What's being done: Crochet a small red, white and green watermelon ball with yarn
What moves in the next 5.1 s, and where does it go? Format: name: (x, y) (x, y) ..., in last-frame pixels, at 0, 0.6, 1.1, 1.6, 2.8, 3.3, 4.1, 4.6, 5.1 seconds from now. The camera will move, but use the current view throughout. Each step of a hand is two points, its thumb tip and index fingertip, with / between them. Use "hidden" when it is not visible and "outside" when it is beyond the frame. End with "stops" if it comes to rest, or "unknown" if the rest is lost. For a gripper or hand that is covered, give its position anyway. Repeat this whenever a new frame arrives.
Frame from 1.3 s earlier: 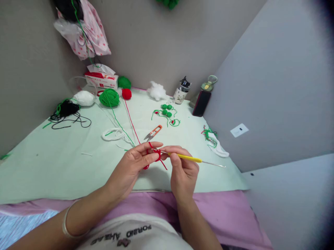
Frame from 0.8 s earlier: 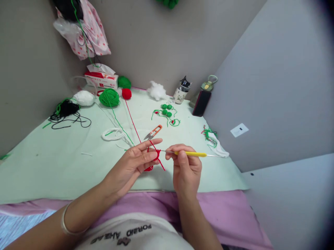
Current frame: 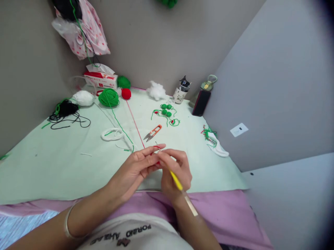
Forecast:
yellow-handled crochet hook: (176, 181) (189, 159) (168, 185) (188, 165) (190, 158) (195, 160) (192, 174) (174, 186) (189, 160)
left hand: (162, 152)/(164, 142) (162, 152)/(162, 139) (162, 152)/(161, 139) (164, 153)/(163, 141) (164, 155)/(163, 141) (159, 151)/(160, 140) (157, 156)/(160, 143) (159, 156)/(159, 137) (163, 156)/(164, 143)
right hand: (166, 160)/(160, 154) (172, 152)/(166, 151) (163, 165)/(153, 159) (167, 158)/(160, 153) (172, 151)/(168, 150) (178, 155)/(170, 154) (169, 164)/(162, 160) (160, 165)/(154, 157) (171, 154)/(164, 154)

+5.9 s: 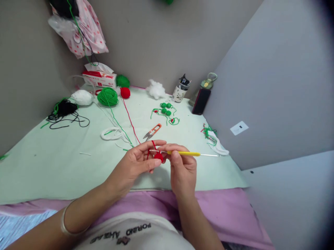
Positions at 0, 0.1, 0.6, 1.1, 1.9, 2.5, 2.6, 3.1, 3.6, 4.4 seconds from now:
yellow-handled crochet hook: (187, 153) (187, 153) (184, 153) (172, 130) (171, 133) (160, 150) (160, 146) (155, 137) (152, 138) (156, 138)
small red crochet piece: (159, 158) (158, 155) (160, 157) (155, 131) (158, 130) (152, 137) stops
left hand: (164, 159)/(166, 143) (162, 156)/(164, 144) (164, 155)/(161, 135) (159, 124)/(153, 128) (162, 131)/(155, 130) (157, 137)/(158, 137) (158, 138)/(156, 137) (153, 131)/(154, 133) (153, 130)/(152, 131) (159, 136)/(151, 134)
right hand: (173, 150)/(165, 151) (171, 150)/(162, 150) (168, 150)/(161, 150) (153, 138)/(154, 143) (165, 120)/(165, 128) (158, 135)/(163, 139) (159, 132)/(162, 137) (155, 130)/(155, 135) (154, 134)/(152, 136) (153, 133)/(152, 135)

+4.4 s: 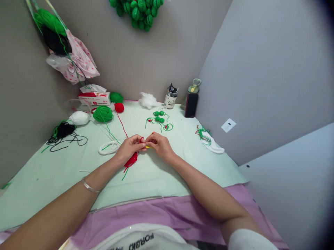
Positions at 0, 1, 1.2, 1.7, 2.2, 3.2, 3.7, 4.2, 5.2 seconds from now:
left hand: (150, 144)/(144, 143) (148, 144)/(143, 143) (145, 140)/(145, 141) stops

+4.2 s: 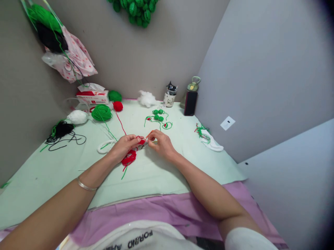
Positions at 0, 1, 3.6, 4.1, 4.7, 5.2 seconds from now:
small red crochet piece: (142, 142) (142, 143) (135, 139) (138, 140) stops
orange thread snips: hidden hidden (141, 137) (142, 137) (148, 131) (148, 131)
left hand: (144, 138)/(138, 142) (143, 138)/(143, 140) (134, 133)/(137, 131) (136, 134)/(138, 132) (137, 136)/(140, 134) (142, 142)/(139, 142)
right hand: (150, 141)/(149, 143) (147, 142)/(147, 145) (143, 138)/(152, 146) (142, 136)/(145, 144) (145, 144)/(142, 146) (143, 143)/(146, 149)

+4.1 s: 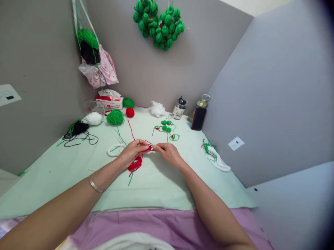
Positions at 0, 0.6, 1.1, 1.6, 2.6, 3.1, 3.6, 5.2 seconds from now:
yellow-handled crochet hook: hidden (153, 151) (155, 151) (163, 163) (210, 188) (216, 201) (205, 188) (207, 194)
small red crochet piece: (148, 149) (148, 150) (149, 151) (149, 164) (211, 198) (217, 212) (198, 221) (199, 219)
orange thread snips: (155, 147) (163, 142) stops
loose bundle of red yarn: (135, 164) (135, 164) (135, 164) hidden hidden (84, 155) (88, 151) (88, 151)
loose coil of white yarn: (115, 150) (115, 150) (115, 150) (115, 150) (115, 150) (115, 150) (127, 123) (145, 142)
left hand: (148, 142)/(149, 141) (149, 144)/(151, 142) (156, 151)/(152, 151) (150, 156)/(147, 160) (74, 111)/(79, 114) (89, 143)/(93, 141) (125, 116)/(125, 115) (144, 111)/(141, 113)
right hand: (154, 145)/(155, 153) (154, 154)/(151, 155) (155, 152)/(156, 159) (152, 167)/(154, 156) (215, 191)/(220, 192) (227, 213)/(227, 223) (203, 215)/(210, 221) (202, 221)/(204, 220)

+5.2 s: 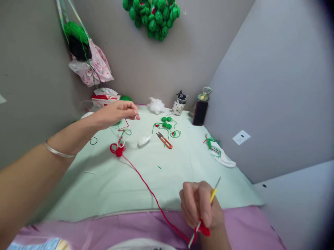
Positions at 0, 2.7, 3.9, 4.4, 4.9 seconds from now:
yellow-handled crochet hook: (211, 199) (193, 197) (166, 173) (183, 180) (177, 172)
small red crochet piece: (204, 228) (185, 226) (154, 186) (173, 192) (166, 183)
loose bundle of red yarn: (118, 149) (118, 149) (118, 149) (125, 148) (111, 144)
loose coil of white yarn: (143, 141) hidden (131, 139) (137, 141) (126, 140)
right hand: (207, 233)/(209, 229) (186, 227)/(187, 222) (152, 179)/(151, 177) (172, 186)/(171, 185) (164, 175)/(164, 175)

